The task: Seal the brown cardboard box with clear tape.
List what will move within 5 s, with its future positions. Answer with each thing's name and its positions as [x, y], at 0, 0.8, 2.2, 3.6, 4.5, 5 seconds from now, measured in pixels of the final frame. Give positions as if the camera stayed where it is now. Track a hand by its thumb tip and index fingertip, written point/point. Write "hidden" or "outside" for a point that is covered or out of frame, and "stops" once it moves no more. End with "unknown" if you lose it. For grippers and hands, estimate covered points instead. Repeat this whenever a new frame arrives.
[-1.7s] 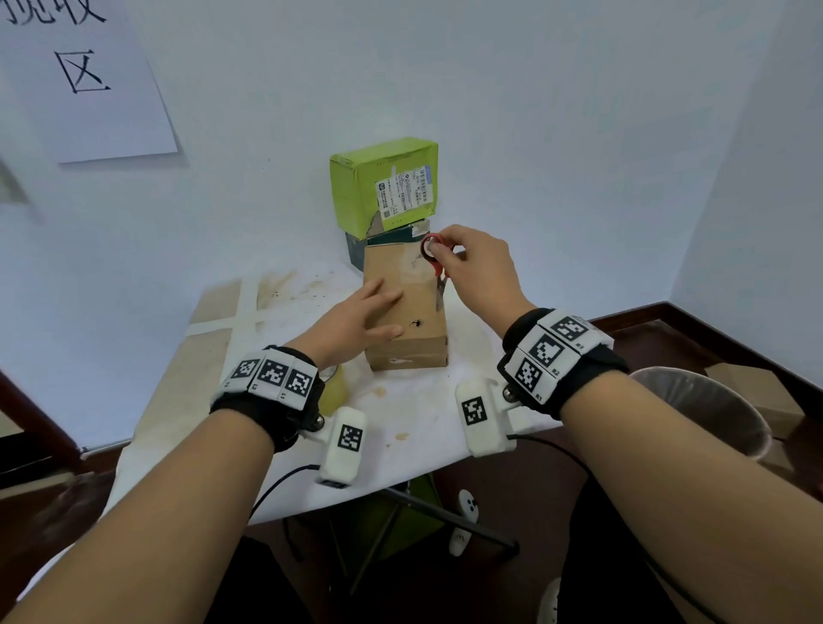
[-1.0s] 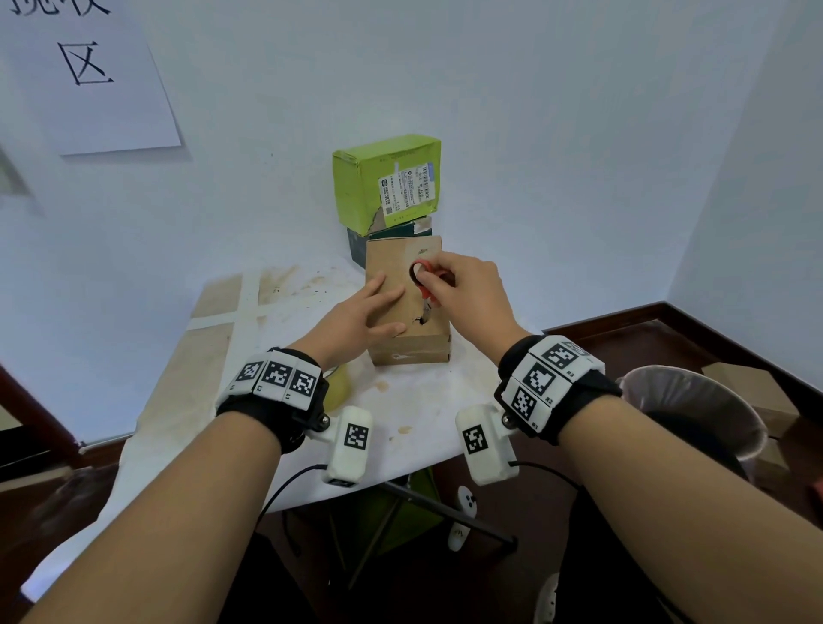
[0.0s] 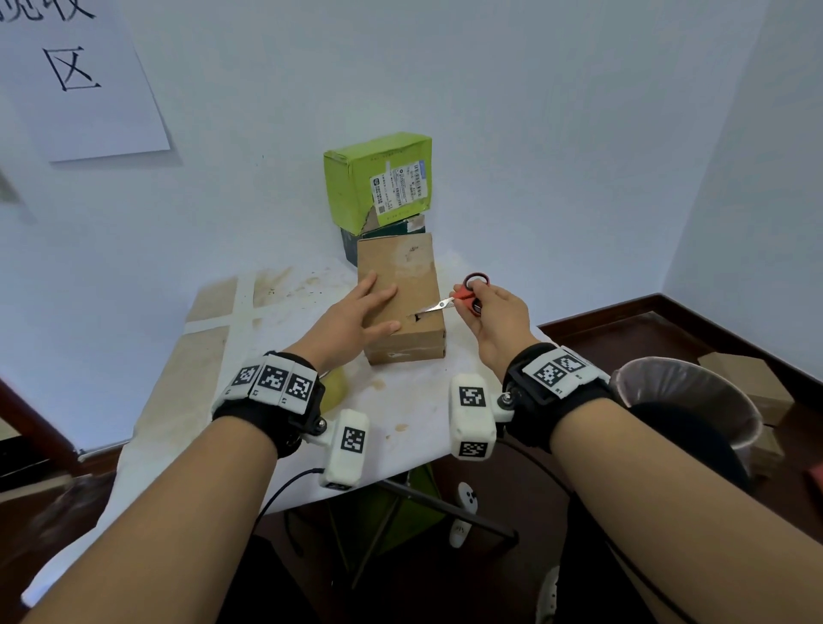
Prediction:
brown cardboard box: [401, 297] [427, 318] [424, 294] stops
red-handled scissors: [458, 297] [495, 278] [509, 262] [482, 267] [486, 290] [498, 279]
left hand: [399, 323]/[395, 285] [395, 338]/[436, 274] [460, 302]/[434, 243] stops
right hand: [476, 282]/[469, 287] [510, 282]/[497, 273] [510, 253]/[506, 252] [480, 275]/[476, 284] [493, 284]/[485, 284] [502, 276]/[496, 277]

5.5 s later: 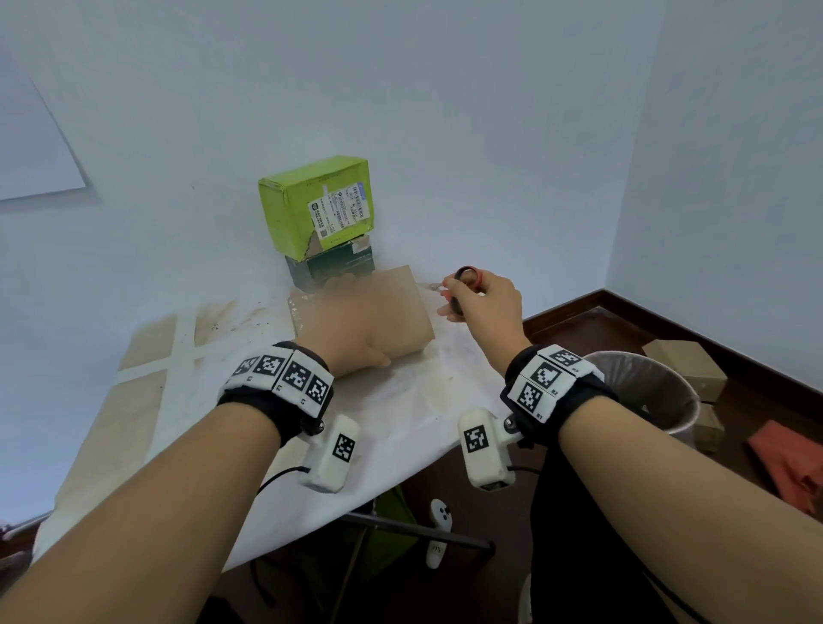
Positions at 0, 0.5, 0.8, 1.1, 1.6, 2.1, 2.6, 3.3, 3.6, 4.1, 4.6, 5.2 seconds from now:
brown cardboard box: [365, 319] [385, 300] [399, 319] [394, 305] [379, 292] [380, 308] [393, 320] [387, 315] [389, 314] [390, 311] [386, 311] [374, 308]
red-handled scissors: [458, 286] [446, 236] [405, 228] [409, 222] [410, 258] [369, 293] [362, 310] [374, 324] [380, 326] [389, 327] [398, 320] [413, 302]
left hand: [396, 354]/[373, 265] [401, 296]/[355, 222] [383, 302]/[370, 231] [370, 293]/[355, 251] [351, 317]/[335, 289] [348, 352]/[330, 309] [352, 368]/[335, 321] [368, 380]/[345, 281] [367, 375]/[340, 277] [368, 371]/[338, 277] [365, 370]/[333, 277] [375, 349]/[324, 285]
right hand: [455, 278]/[450, 283] [433, 231]/[416, 229] [415, 219]/[399, 219] [423, 213]/[407, 214] [399, 255]/[403, 262] [356, 287]/[358, 285] [349, 313]/[355, 319] [363, 309]/[365, 318] [374, 310]/[372, 321] [389, 310]/[385, 320] [399, 302]/[393, 311] [417, 284]/[411, 292]

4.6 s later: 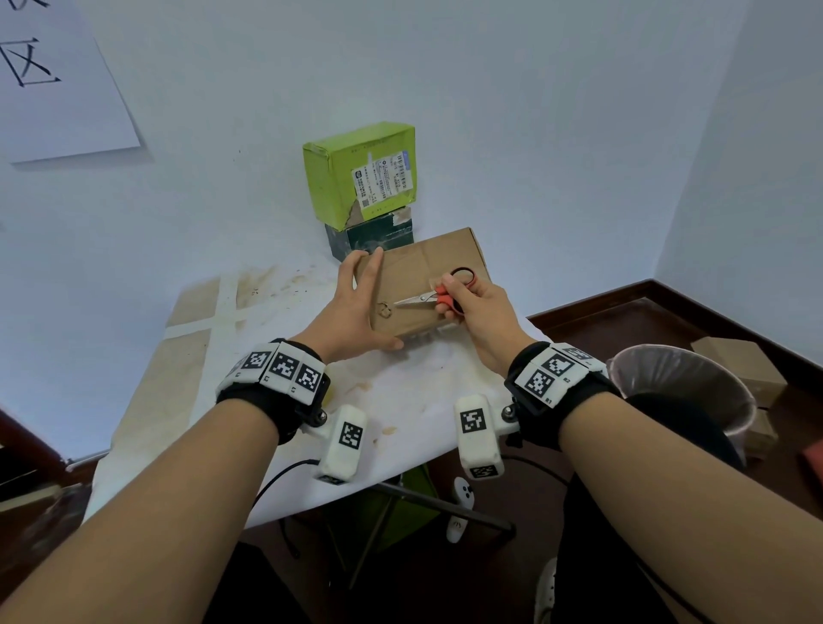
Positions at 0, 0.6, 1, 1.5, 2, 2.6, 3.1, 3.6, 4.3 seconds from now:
red-handled scissors: [441, 295] [458, 276] [447, 274] [449, 278] [451, 279] [453, 281] [465, 287] [458, 293] [445, 325]
left hand: [404, 343]/[377, 246] [416, 323]/[367, 255] [408, 311]/[379, 262] [415, 295]/[376, 256] [417, 294]/[378, 254] [430, 326]/[372, 253] stops
right hand: [444, 276]/[437, 285] [464, 258]/[457, 266] [460, 257]/[445, 266] [464, 259]/[448, 270] [467, 264]/[452, 273] [460, 268]/[445, 278] [476, 270]/[467, 277] [462, 276]/[457, 286] [434, 310]/[436, 312]

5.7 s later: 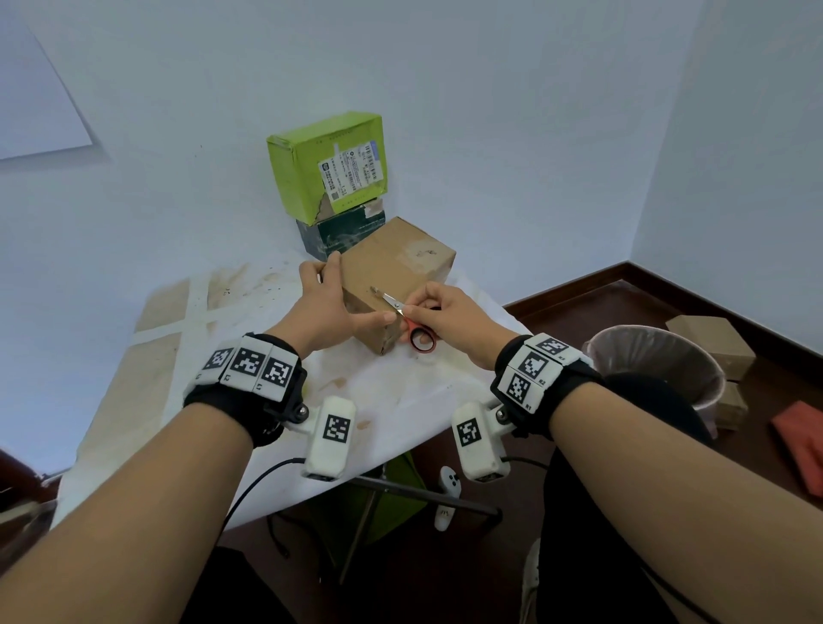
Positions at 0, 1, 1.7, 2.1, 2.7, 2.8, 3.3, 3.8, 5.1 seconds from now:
brown cardboard box: [393, 280] [381, 281] [366, 295] stops
red-handled scissors: [408, 323] [457, 327] [453, 321] stops
roll of yellowish clear tape: hidden hidden hidden hidden hidden hidden hidden [266, 397] [342, 213]
left hand: [393, 315]/[333, 252] [385, 308]/[323, 258] [364, 305]/[335, 303] [364, 304]/[325, 309] [363, 303]/[325, 307] [362, 303]/[327, 305] [363, 306]/[332, 305] [307, 377]/[261, 380] [349, 203]/[362, 202]
right hand: [405, 304]/[408, 307] [454, 311]/[453, 319] [379, 269]/[391, 291] [372, 283]/[396, 287] [379, 278]/[396, 285] [382, 276]/[400, 285] [401, 249]/[396, 287] [408, 242]/[405, 248] [353, 187]/[352, 180]

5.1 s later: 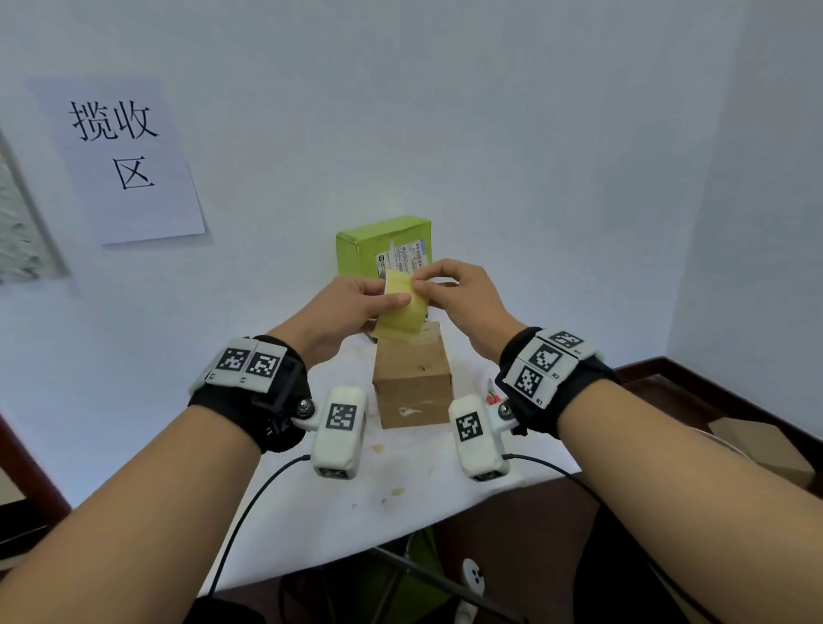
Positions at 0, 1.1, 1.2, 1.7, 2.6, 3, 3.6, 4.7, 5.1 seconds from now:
brown cardboard box: [411, 374] [411, 374] [411, 374] [411, 374] [411, 374] [398, 375] [391, 380] [398, 383] [398, 383]
roll of yellowish clear tape: [401, 305] [432, 317] [431, 317] [450, 361] [474, 434] [448, 413] [468, 409] [464, 402] [451, 406]
left hand: [408, 298]/[419, 297] [421, 288]/[417, 288] [418, 289]/[415, 289] [425, 312]/[419, 314] [375, 326]/[386, 333] [394, 372]/[398, 368] [417, 382]/[421, 356] [431, 349]/[428, 356] [415, 349]/[415, 355]
right hand: [412, 285]/[412, 281] [414, 286]/[421, 304] [411, 287]/[418, 307] [419, 315]/[449, 328] [458, 393]/[461, 398] [437, 371]/[436, 379] [451, 367]/[456, 365] [447, 356]/[463, 371] [430, 362]/[449, 391]

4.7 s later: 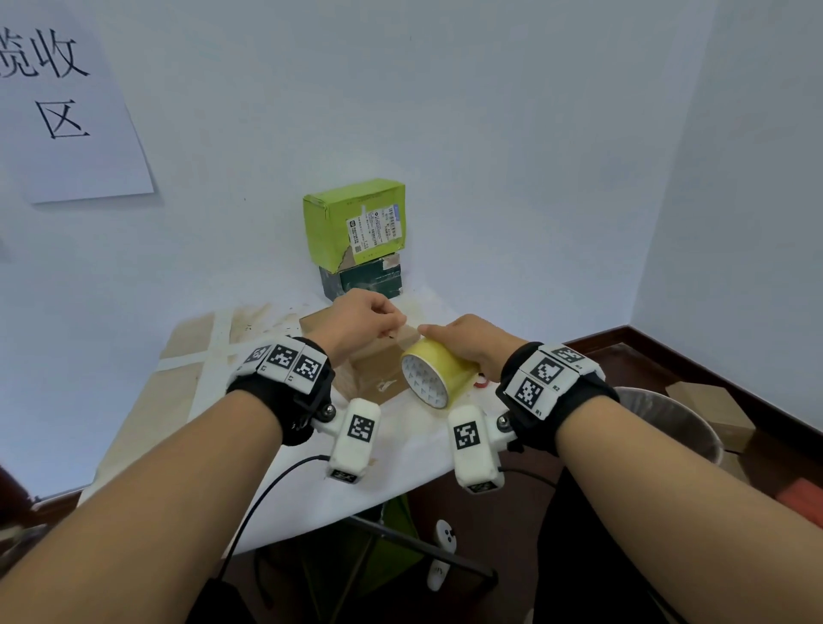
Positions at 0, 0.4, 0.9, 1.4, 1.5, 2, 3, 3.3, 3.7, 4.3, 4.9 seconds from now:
red-handled scissors: [480, 380] [480, 380] hidden hidden hidden hidden hidden hidden hidden hidden [462, 365]
roll of yellowish clear tape: [438, 372] [425, 376] [432, 388] [425, 379] [425, 378] [426, 380] [423, 386] [422, 387] [422, 387] [422, 388] [414, 387]
left hand: [405, 317]/[401, 325] [389, 318]/[388, 325] [387, 311]/[383, 320] [379, 313]/[374, 326] [378, 312]/[374, 325] [386, 312]/[380, 321] [383, 321]/[375, 314] [369, 315]/[383, 315] [367, 328]/[391, 323] [382, 346]/[394, 328] [377, 357]/[393, 332]
right hand: [421, 325]/[437, 340] [404, 331]/[424, 361] [410, 344]/[427, 360] [414, 331]/[428, 343] [414, 330]/[428, 343] [415, 334]/[428, 347] [416, 335]/[427, 357] [410, 338]/[427, 359] [412, 338]/[427, 360] [410, 338]/[426, 360] [461, 336]/[464, 351]

